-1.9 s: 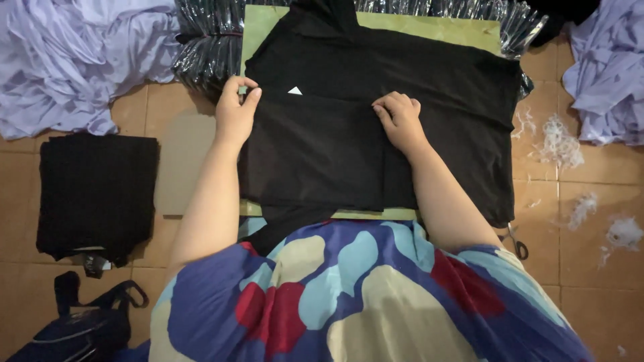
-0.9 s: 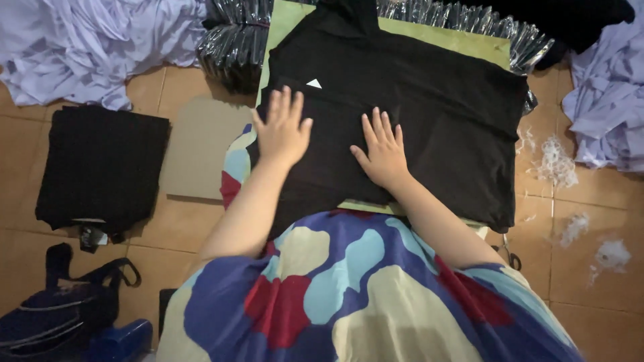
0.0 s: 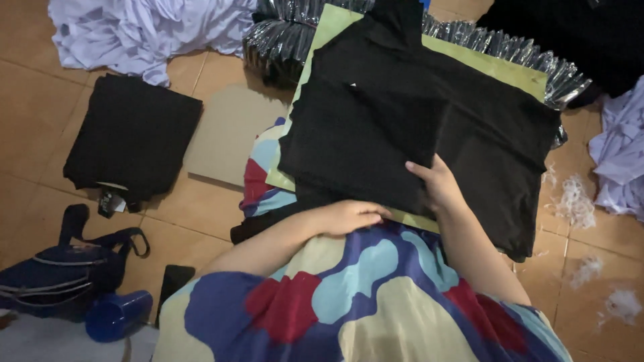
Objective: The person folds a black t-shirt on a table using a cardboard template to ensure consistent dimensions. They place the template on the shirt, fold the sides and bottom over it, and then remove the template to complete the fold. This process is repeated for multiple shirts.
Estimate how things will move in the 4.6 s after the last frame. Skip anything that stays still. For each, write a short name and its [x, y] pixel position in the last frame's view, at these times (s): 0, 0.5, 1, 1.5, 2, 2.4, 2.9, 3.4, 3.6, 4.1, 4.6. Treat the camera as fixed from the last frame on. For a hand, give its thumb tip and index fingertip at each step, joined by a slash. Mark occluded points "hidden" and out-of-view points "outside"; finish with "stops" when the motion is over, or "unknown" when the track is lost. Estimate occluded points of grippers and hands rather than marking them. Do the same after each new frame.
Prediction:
black t-shirt: [360, 146] [354, 165] [243, 125] [132, 134] [130, 131] [135, 138] stops
black t-shirt: [468, 121] [468, 121] [468, 121] [468, 121] [468, 121] [468, 121] [468, 121] [468, 121] [468, 121] [429, 145] [425, 142]
brown cardboard template: [231, 134] [231, 134] [231, 134] [231, 134] [231, 134] [231, 134] [220, 140] [226, 78] [387, 86] [394, 84] [380, 111]
left hand: [384, 215]/[393, 218] [309, 152]/[319, 155] [170, 176]/[182, 158] [101, 158]/[91, 178] [103, 168]/[90, 183] [198, 173]/[184, 182] [201, 180]/[197, 183] [222, 157]/[215, 172] [306, 149]/[301, 157] [307, 173]/[291, 174] [300, 172]/[294, 173]
right hand: [400, 164]/[408, 145] [404, 174]/[406, 158] [357, 153]/[343, 142] [365, 150]/[348, 139] [358, 148]/[341, 138] [353, 148]/[335, 141] [354, 152]/[335, 143] [350, 179]/[342, 141] [376, 169]/[380, 146] [389, 150]/[378, 131] [374, 162]/[364, 144]

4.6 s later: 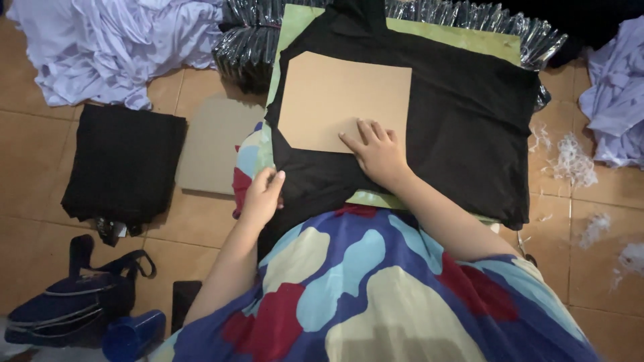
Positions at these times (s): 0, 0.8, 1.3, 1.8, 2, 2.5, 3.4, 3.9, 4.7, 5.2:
brown cardboard template: [345, 104] [363, 108] stops
left hand: [283, 175]/[279, 176] [293, 191]/[279, 192] [281, 247]/[267, 247] [271, 172]/[272, 174] [308, 65]/[310, 48] [303, 120]/[290, 114] [295, 137]/[281, 131] [330, 175]/[331, 162] [329, 136]/[318, 101] [315, 129]/[305, 89]
right hand: [356, 153]/[344, 137] [339, 199]/[341, 169] [360, 181]/[352, 172] [524, 202]/[508, 183] [516, 166]/[519, 157] [523, 157]/[521, 163] [513, 180]/[525, 179] [399, 108]/[399, 99] [384, 108]/[385, 92] [359, 61]/[355, 59]

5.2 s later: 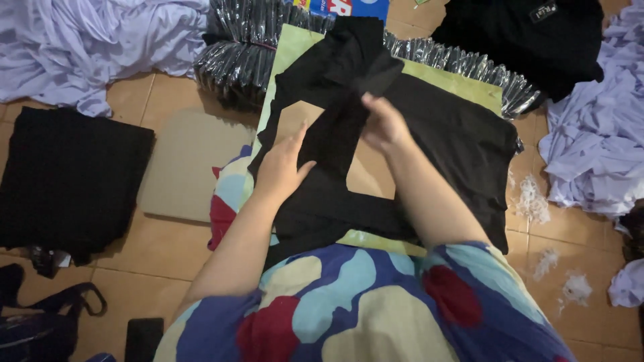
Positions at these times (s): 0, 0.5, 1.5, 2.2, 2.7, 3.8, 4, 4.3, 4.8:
black t-shirt: [387, 151] [402, 152] [409, 166] stops
left hand: [313, 162]/[306, 119] [308, 159]/[305, 152] [347, 164]/[352, 158] [375, 192]/[382, 154] stops
right hand: [364, 95]/[357, 91] [529, 24]/[536, 25] [503, 206]/[505, 203] [512, 198]/[511, 198] [503, 200]/[505, 197] [507, 195]/[509, 201] [482, 200]/[490, 194] [467, 197]/[480, 173] [458, 201]/[481, 181]

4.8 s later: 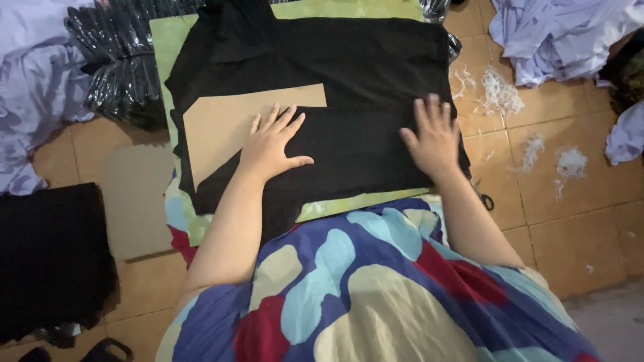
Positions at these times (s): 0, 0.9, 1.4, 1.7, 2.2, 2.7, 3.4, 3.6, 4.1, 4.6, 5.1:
black t-shirt: [332, 116] [323, 112] [328, 112] [330, 112] [328, 110] [328, 109] [329, 112] [330, 111] [323, 112] [322, 110] [316, 110]
left hand: [312, 160]/[304, 115] [205, 67]/[194, 57] [214, 49]/[207, 57] [206, 41]/[200, 52] [225, 68]/[212, 58] [217, 69]/[212, 70] [179, 31]/[179, 45] [205, 28]/[194, 48] [201, 66]/[191, 71] [212, 136]/[221, 139] [208, 142]/[218, 145]
right hand: [399, 131]/[415, 101] [310, 84]/[311, 80] [309, 87]/[309, 82] [310, 87]/[309, 82] [309, 85]/[309, 80] [309, 85]/[309, 81] [310, 87]/[308, 82] [310, 90]/[311, 81] [311, 96]/[309, 47] [333, 91]/[326, 78] [461, 94]/[463, 89]

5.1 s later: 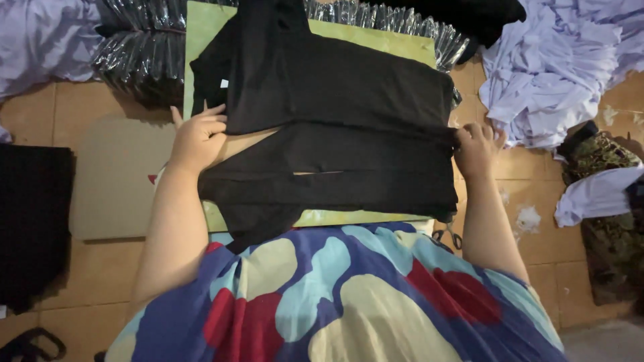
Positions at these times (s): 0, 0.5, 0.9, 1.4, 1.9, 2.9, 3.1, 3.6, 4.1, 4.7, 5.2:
black t-shirt: [332, 126] [332, 129] [330, 130] [327, 130] [326, 133] [324, 138] [337, 153] [354, 153] [362, 153] [356, 150] [349, 146]
left hand: [222, 133]/[232, 138] [228, 131]/[233, 134] [228, 131]/[232, 132] [224, 135]/[230, 142] [234, 134]/[232, 121] [231, 136]/[241, 125] [232, 137]/[241, 139] [233, 138]/[233, 143] [343, 153]/[351, 111] [354, 170]/[347, 121] [432, 156]/[430, 130]
right hand: [458, 140]/[461, 136] [434, 152]/[433, 131] [461, 140]/[460, 136] [426, 141]/[434, 115] [421, 118]/[441, 103] [466, 110]/[486, 65] [567, 248]/[596, 229] [466, 160]/[475, 157] [402, 152]/[416, 125] [456, 141]/[458, 123] [452, 134]/[451, 133]

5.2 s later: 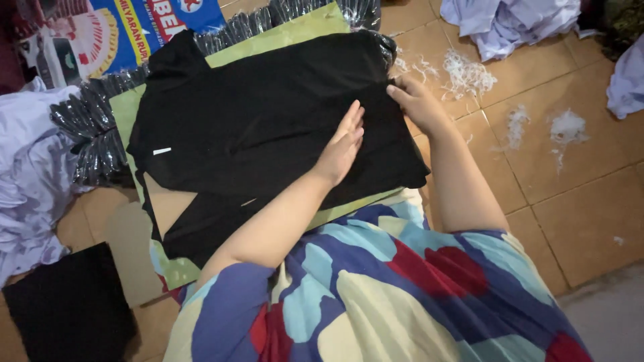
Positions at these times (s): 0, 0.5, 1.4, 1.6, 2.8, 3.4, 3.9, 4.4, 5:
black t-shirt: [282, 156] [265, 168] [213, 189] [214, 189] [221, 189] [217, 183] [212, 210] [186, 251] [99, 277]
brown cardboard template: [167, 205] [167, 205] hidden hidden [127, 202] [120, 237] [114, 267] [125, 333] hidden
left hand: [360, 130]/[354, 102] [350, 132]/[344, 116] [160, 201]/[158, 186] [153, 203]/[148, 188] [141, 218]/[120, 201] [241, 228]/[251, 214] [152, 250]/[167, 227] [136, 291]/[150, 267] [69, 334]/[96, 317]
right hand: [387, 92]/[388, 90] [349, 140]/[345, 118] [244, 179]/[231, 155] [229, 193]/[216, 163] [270, 179]/[281, 142] [257, 190]/[262, 169] [248, 212]/[248, 188] [207, 240]/[202, 222] [190, 231]/[196, 223]

